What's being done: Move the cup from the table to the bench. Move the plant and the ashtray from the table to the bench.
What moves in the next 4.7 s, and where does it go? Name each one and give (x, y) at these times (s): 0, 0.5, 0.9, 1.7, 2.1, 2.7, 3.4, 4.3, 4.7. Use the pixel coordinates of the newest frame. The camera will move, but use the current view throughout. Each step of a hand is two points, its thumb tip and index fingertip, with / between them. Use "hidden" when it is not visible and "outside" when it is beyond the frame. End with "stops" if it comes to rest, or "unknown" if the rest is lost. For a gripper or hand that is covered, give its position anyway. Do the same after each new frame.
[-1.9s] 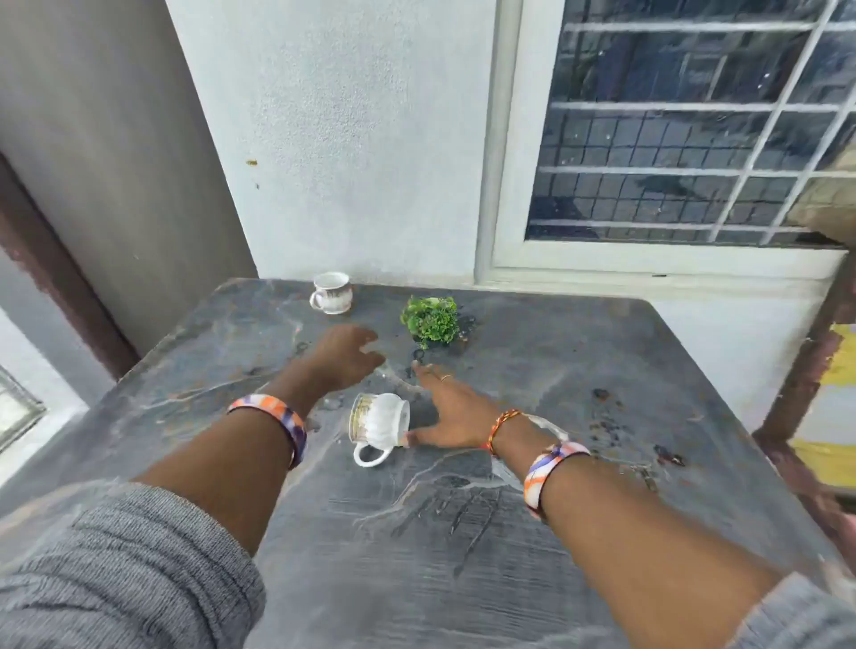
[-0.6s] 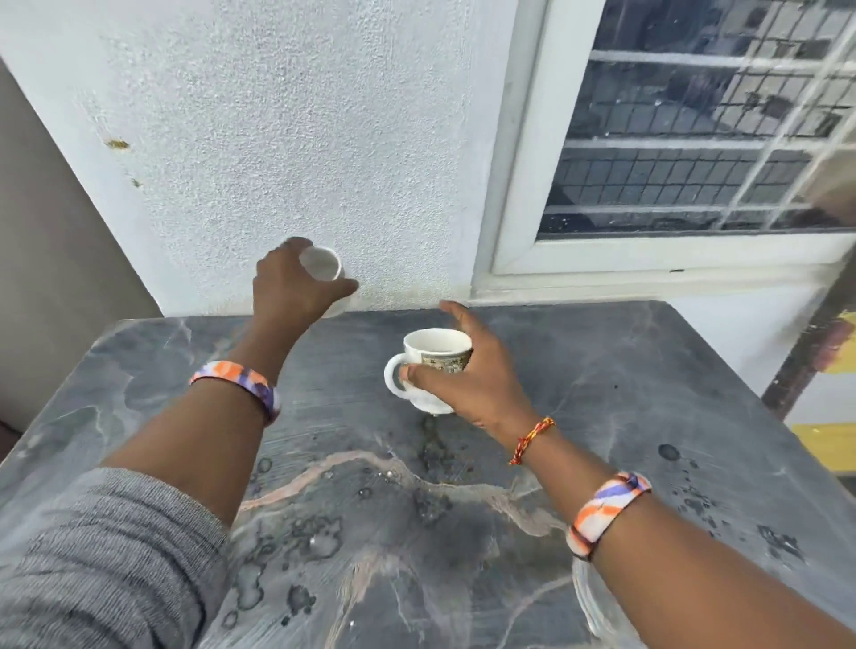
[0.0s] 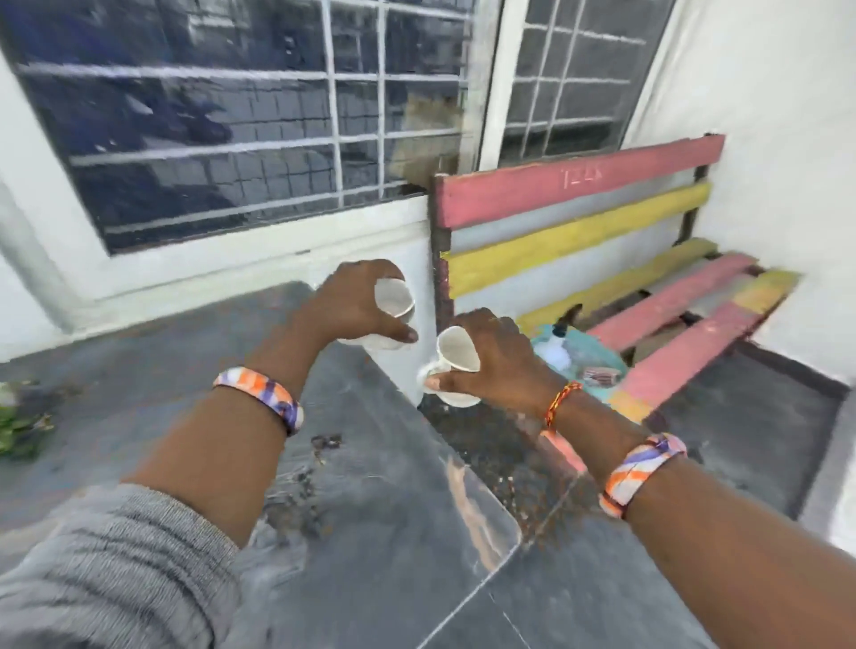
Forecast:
white patterned teacup: (391, 310) (640, 283) (666, 241) (645, 296) (633, 311) (638, 305) (637, 312) stops
white patterned teacup: (456, 365) (675, 355) (703, 286) (672, 302) (646, 312) stops
clear glass ashtray: (175, 546) (175, 546) (175, 546) (175, 546) (175, 546) (175, 546) (175, 546) (175, 546) (156, 541)
left hand: (415, 341)/(405, 295) (656, 297)/(648, 265) (667, 249)/(668, 233) (654, 302)/(634, 297) (642, 312)/(615, 310) (643, 304)/(616, 299) (608, 311)/(591, 307) (198, 464)/(135, 447) outside
right hand: (422, 382)/(444, 327) (670, 367)/(661, 328) (708, 292)/(693, 280) (681, 302)/(659, 296) (655, 312)/(633, 311) (666, 313)/(631, 302) (616, 302)/(603, 311) (251, 486)/(216, 454) (132, 496)/(136, 500)

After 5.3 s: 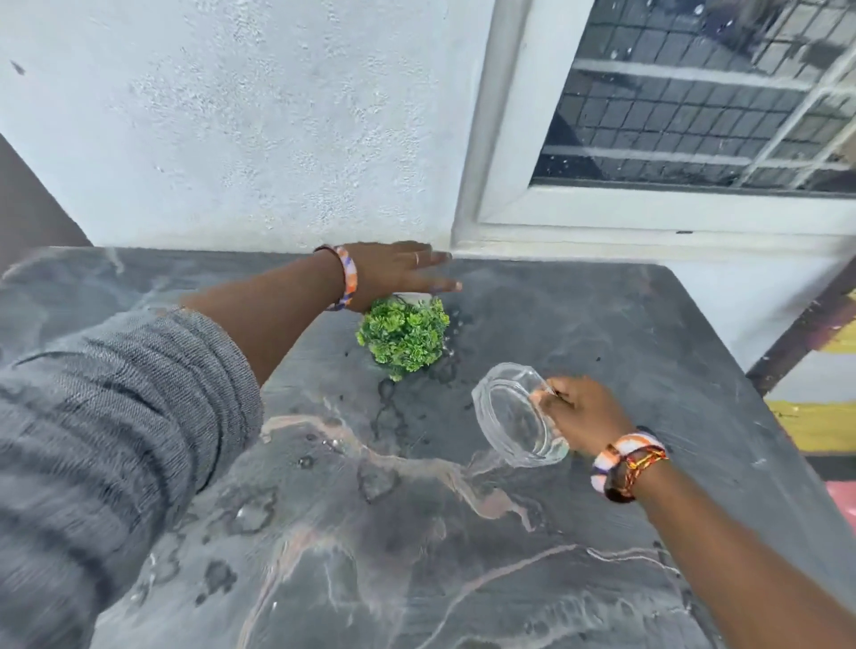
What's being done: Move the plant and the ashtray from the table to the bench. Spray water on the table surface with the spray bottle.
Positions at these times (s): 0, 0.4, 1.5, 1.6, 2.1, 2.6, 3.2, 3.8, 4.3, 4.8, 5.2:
small green plant in a white pot: (404, 331) (479, 268) outside outside outside outside outside outside stops
clear glass ashtray: (520, 415) (570, 417) outside outside outside outside outside outside outside stops
left hand: (381, 294)/(455, 272) (453, 306)/(463, 251) outside outside outside outside outside outside outside outside outside
right hand: (534, 390)/(539, 411) (588, 396)/(594, 420) outside outside outside outside outside outside outside outside outside

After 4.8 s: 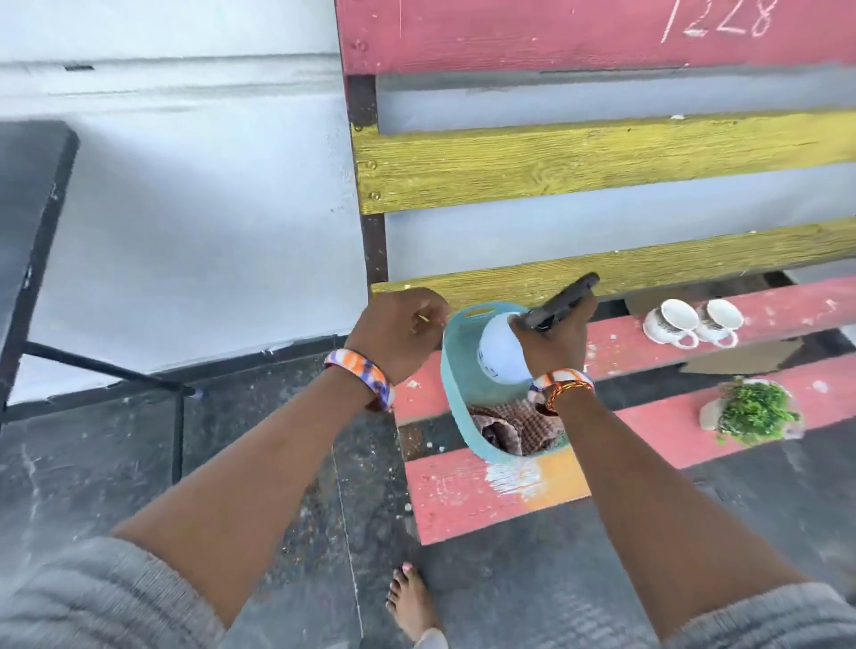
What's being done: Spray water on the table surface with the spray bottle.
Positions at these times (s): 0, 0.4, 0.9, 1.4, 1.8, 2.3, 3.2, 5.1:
white spray bottle with black trigger: (512, 344) (444, 421) outside outside outside outside hidden (512, 621)
left hand: (434, 317)/(445, 318) (286, 390)/(315, 379) outside outside outside outside unknown
right hand: (515, 316)/(566, 289) (447, 301)/(456, 287) outside outside outside outside unknown

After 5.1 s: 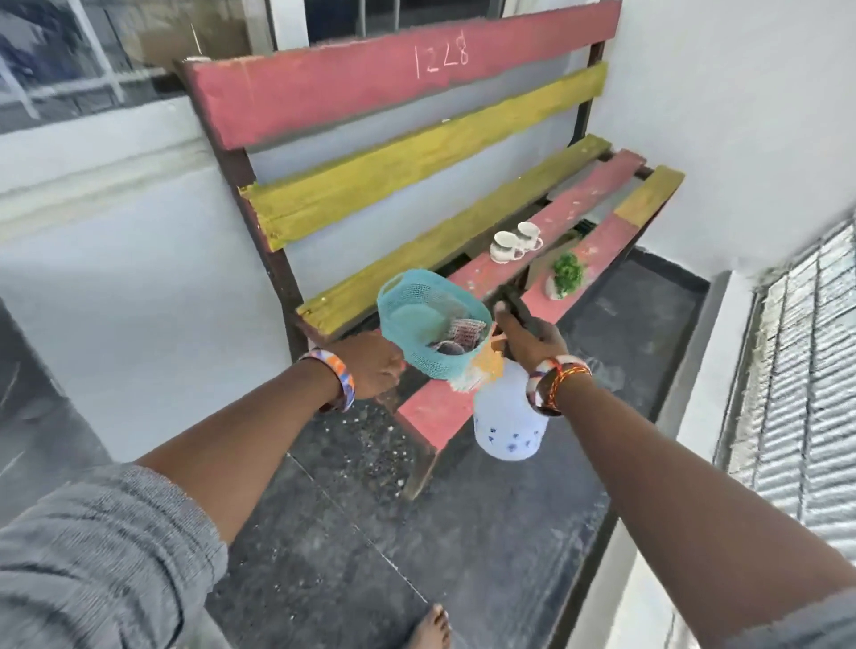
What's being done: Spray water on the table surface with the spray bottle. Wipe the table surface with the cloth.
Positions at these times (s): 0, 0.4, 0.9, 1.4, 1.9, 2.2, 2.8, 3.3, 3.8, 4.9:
white spray bottle with black trigger: (511, 401) (454, 345) (412, 301) stops
red and white checkered cloth: (461, 336) (461, 336) (461, 336) (445, 336) (468, 273) (413, 278) outside outside outside outside
left hand: (389, 369)/(393, 368) (370, 326)/(372, 311) (395, 336)/(394, 320) (390, 341)/(395, 313) (462, 328)/(416, 282) (402, 261)/(374, 244) outside outside outside outside

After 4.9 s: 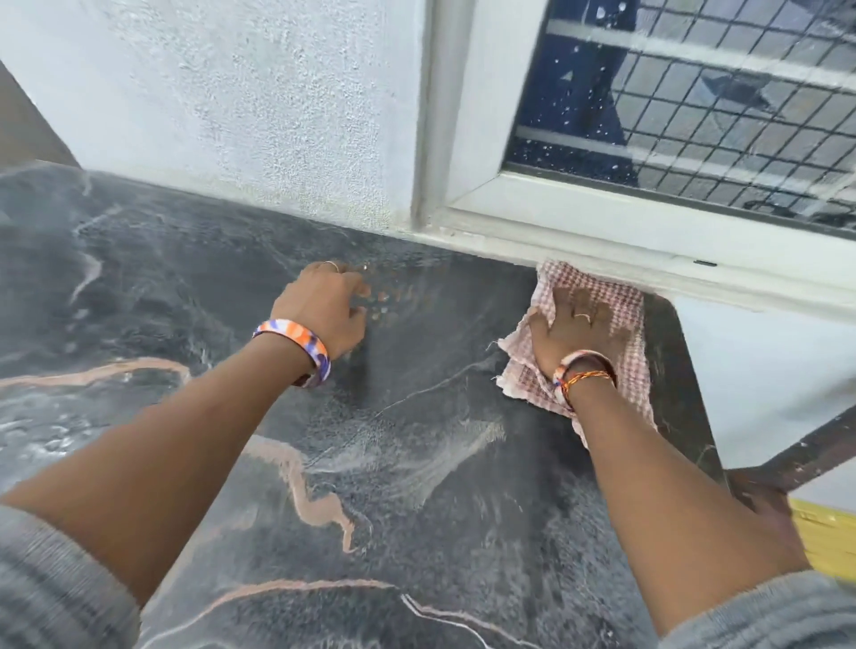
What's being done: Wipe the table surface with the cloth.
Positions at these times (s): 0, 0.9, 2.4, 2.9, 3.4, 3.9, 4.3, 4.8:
red and white checkered cloth: (582, 345) (335, 288) (544, 531) (288, 567) outside outside outside outside
left hand: (355, 305)/(364, 288) (182, 255)/(208, 235) (409, 359)/(434, 357) (344, 365)/(370, 348) (517, 587)/(542, 558) (389, 636)/(425, 604) (167, 540)/(205, 506) outside
right hand: (539, 310)/(562, 287) (335, 267)/(362, 241) (510, 455)/(542, 415) (250, 498)/(278, 434) (746, 646)/(795, 637) outside (244, 645)/(302, 567) outside

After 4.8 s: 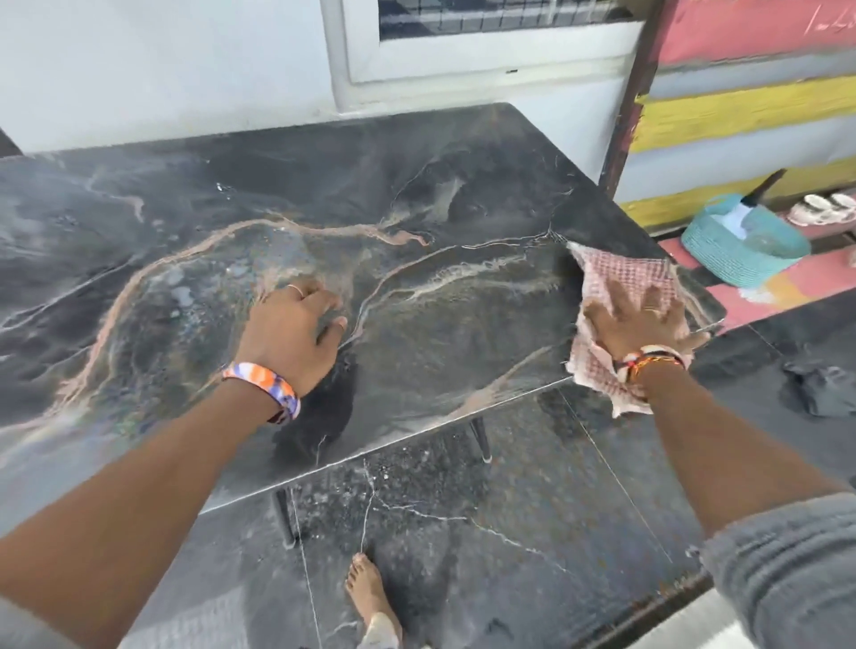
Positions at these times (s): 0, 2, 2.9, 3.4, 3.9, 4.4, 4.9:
red and white checkered cloth: (629, 325) (292, 393) (344, 252) (274, 217) (236, 170) (18, 195) (30, 195)
left hand: (334, 316)/(331, 300) outside (34, 259)/(9, 248) (51, 196)/(44, 198) outside outside outside
right hand: (588, 304)/(611, 281) (238, 376)/(294, 337) (300, 237)/(339, 215) (242, 212)/(246, 188) (197, 159)/(226, 136) outside outside

